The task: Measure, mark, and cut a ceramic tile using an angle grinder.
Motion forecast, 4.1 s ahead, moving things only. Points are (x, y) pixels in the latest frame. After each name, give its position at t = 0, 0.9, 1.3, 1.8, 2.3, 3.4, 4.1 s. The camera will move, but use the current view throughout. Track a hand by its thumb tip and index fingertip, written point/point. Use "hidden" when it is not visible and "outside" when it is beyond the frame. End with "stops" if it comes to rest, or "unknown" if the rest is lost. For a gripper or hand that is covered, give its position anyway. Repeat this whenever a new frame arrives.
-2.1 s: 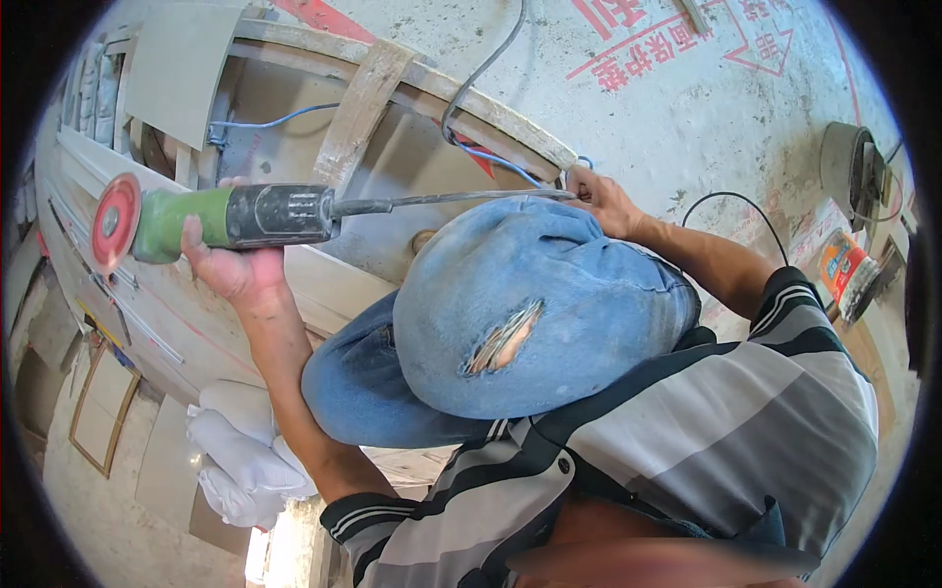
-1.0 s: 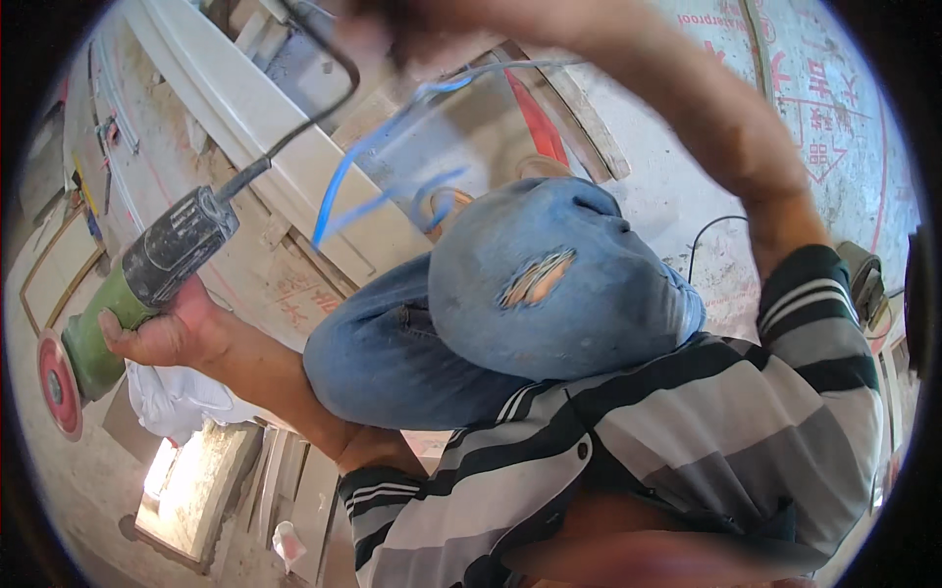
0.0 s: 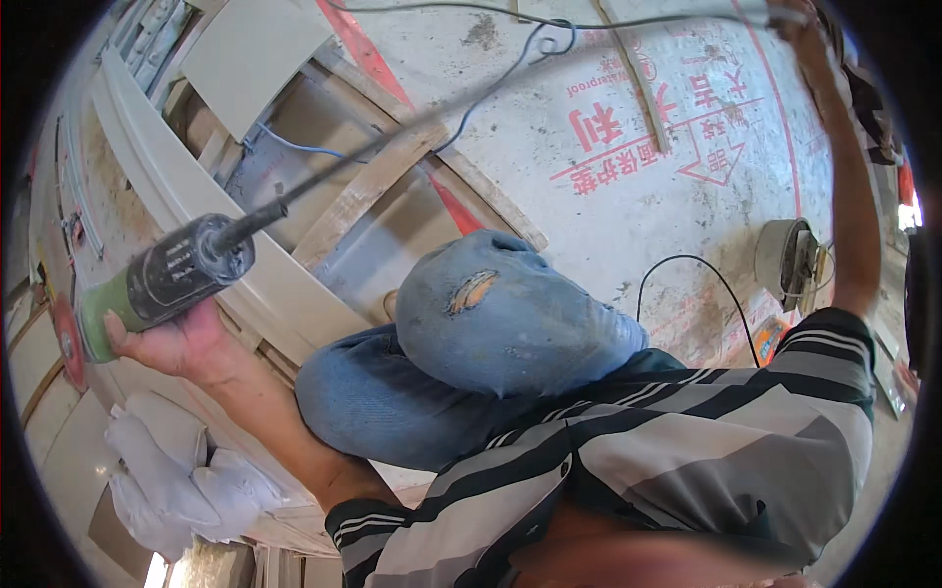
green and black angle grinder: (147, 294) (164, 316) (169, 306) (170, 300) (176, 297) (192, 293) (167, 304)
black power cord: hidden (553, 118) (553, 103) (578, 44) (612, 27) (559, 6) (559, 6)
blue cable: hidden (466, 105) (469, 106) (470, 90) (338, 167) stops
left hand: (112, 314)/(125, 252) (131, 334)/(148, 280) (129, 325)/(151, 271) (135, 314)/(155, 269) (142, 310)/(155, 280) (159, 298)/(172, 269) (141, 305)/(156, 284)

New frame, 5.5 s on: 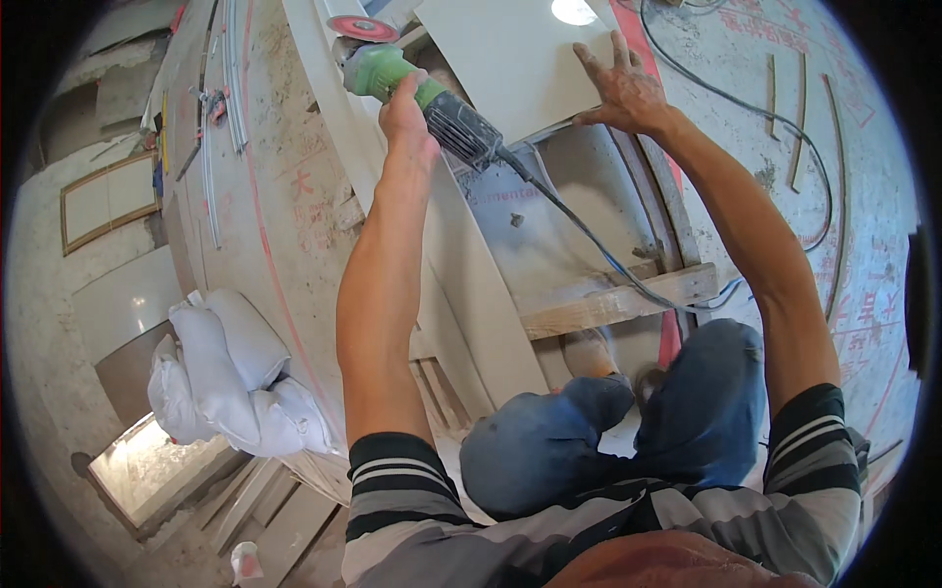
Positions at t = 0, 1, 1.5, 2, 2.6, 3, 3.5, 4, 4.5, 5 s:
green and black angle grinder: (422, 97) (425, 66) (423, 61) (425, 60) (424, 64) (423, 59) (424, 51) (424, 54) (429, 61) (427, 69)
cream ceramic tile: (518, 62) (528, 46) stops
left hand: (420, 72)/(420, 77) (429, 36)/(421, 42) (427, 33)/(421, 42) (428, 33)/(422, 41) (429, 36)/(423, 44) (423, 32)/(421, 40) (425, 24)/(419, 35) (429, 27)/(422, 36) (432, 34)/(428, 43) (434, 41)/(432, 49)

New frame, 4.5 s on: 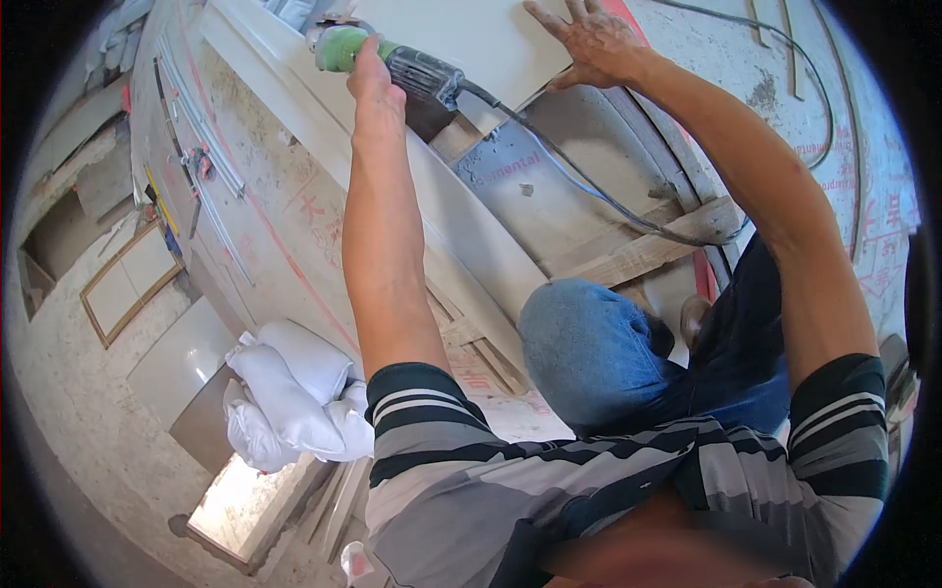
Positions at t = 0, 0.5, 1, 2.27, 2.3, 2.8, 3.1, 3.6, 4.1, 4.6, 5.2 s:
green and black angle grinder: (386, 62) (387, 71) (395, 71) (412, 80) (412, 81) (419, 84) (421, 86) (426, 91) (433, 103) (440, 108) (447, 113)
left hand: (377, 35)/(378, 43) (381, 42)/(384, 48) (388, 44)/(388, 50) (406, 52)/(404, 59) (405, 52)/(403, 58) (412, 55)/(406, 62) (416, 58)/(411, 64) (424, 62)/(417, 70) (432, 72)/(428, 80) (439, 79)/(432, 85) (449, 85)/(441, 92)

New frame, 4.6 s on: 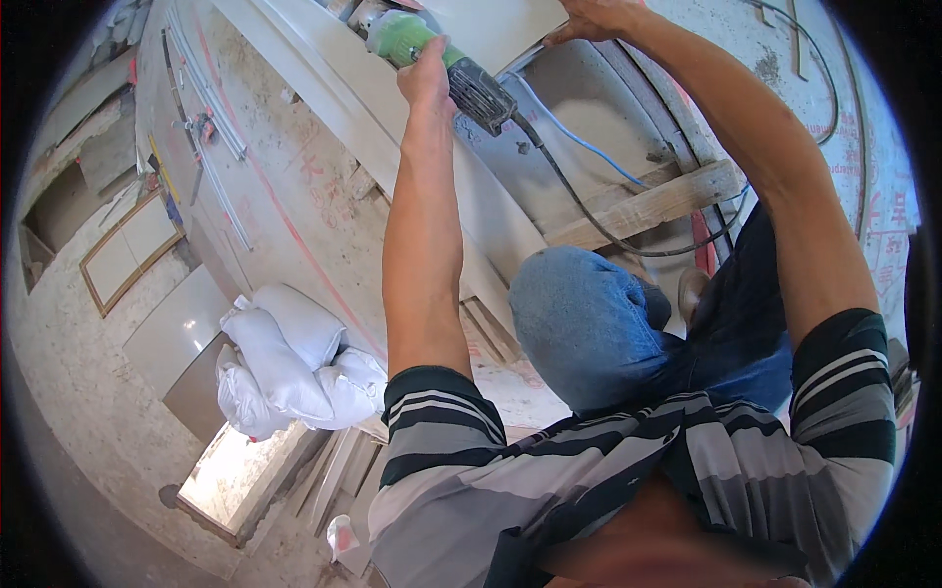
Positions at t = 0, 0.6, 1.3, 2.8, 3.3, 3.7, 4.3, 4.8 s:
green and black angle grinder: (440, 65) (447, 70) (455, 77) (474, 99) (479, 104) (487, 109) (498, 121) (499, 128)
left hand: (440, 36)/(433, 44) (449, 42)/(442, 51) (457, 50)/(451, 57) (478, 73)/(466, 74) (486, 81)/(477, 82) (496, 90)/(486, 93) (506, 102)/(494, 101) (511, 108)/(495, 105)

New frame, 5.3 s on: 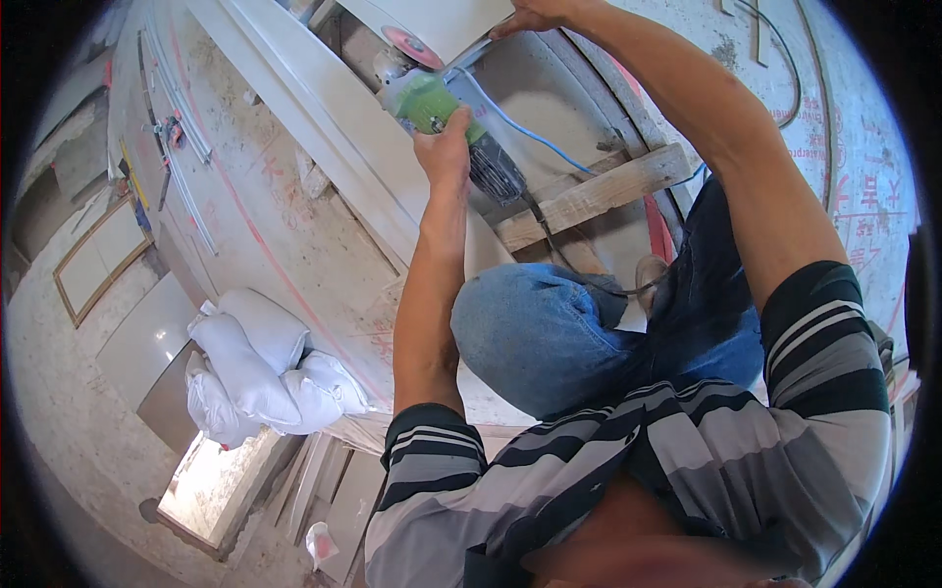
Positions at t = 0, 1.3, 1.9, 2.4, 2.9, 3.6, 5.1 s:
green and black angle grinder: (455, 128) (447, 123) (339, 44) (342, 23) stops
left hand: (463, 108)/(447, 106) (458, 104)/(441, 101) (329, 22)/(333, 27) outside/(333, 8) stops

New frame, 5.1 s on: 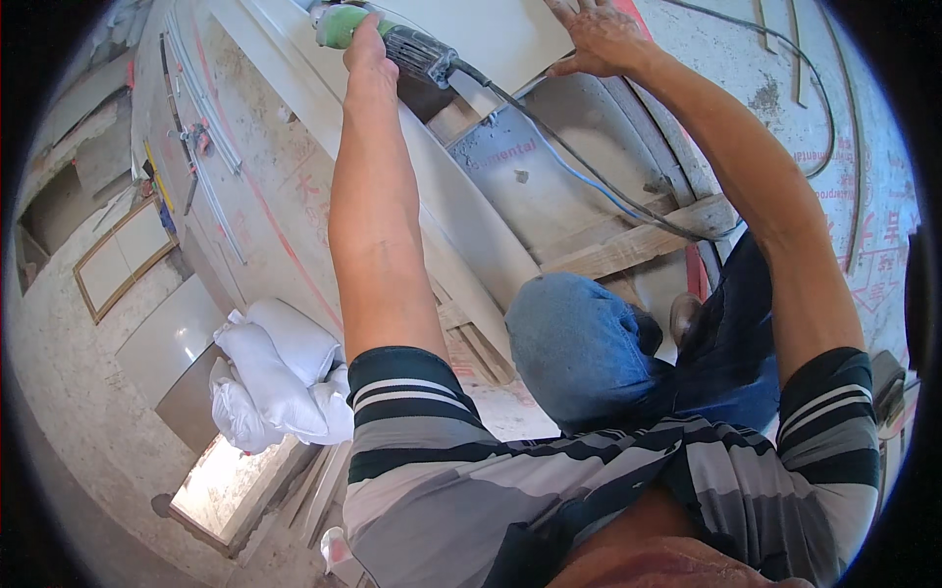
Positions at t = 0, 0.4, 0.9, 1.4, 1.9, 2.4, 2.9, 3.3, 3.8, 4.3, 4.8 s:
green and black angle grinder: (383, 38) (387, 46) (393, 47) (394, 48) (400, 50) (402, 53) (404, 55) (407, 58) (415, 65) (419, 69) (425, 76)
left hand: (371, 12)/(372, 22) (384, 18)/(383, 28) (389, 20)/(387, 32) (390, 19)/(390, 29) (395, 22)/(392, 32) (399, 25)/(395, 36) (404, 27)/(399, 38) (404, 30)/(400, 42) (414, 35)/(407, 47) (419, 39)/(412, 50) (424, 46)/(416, 57)

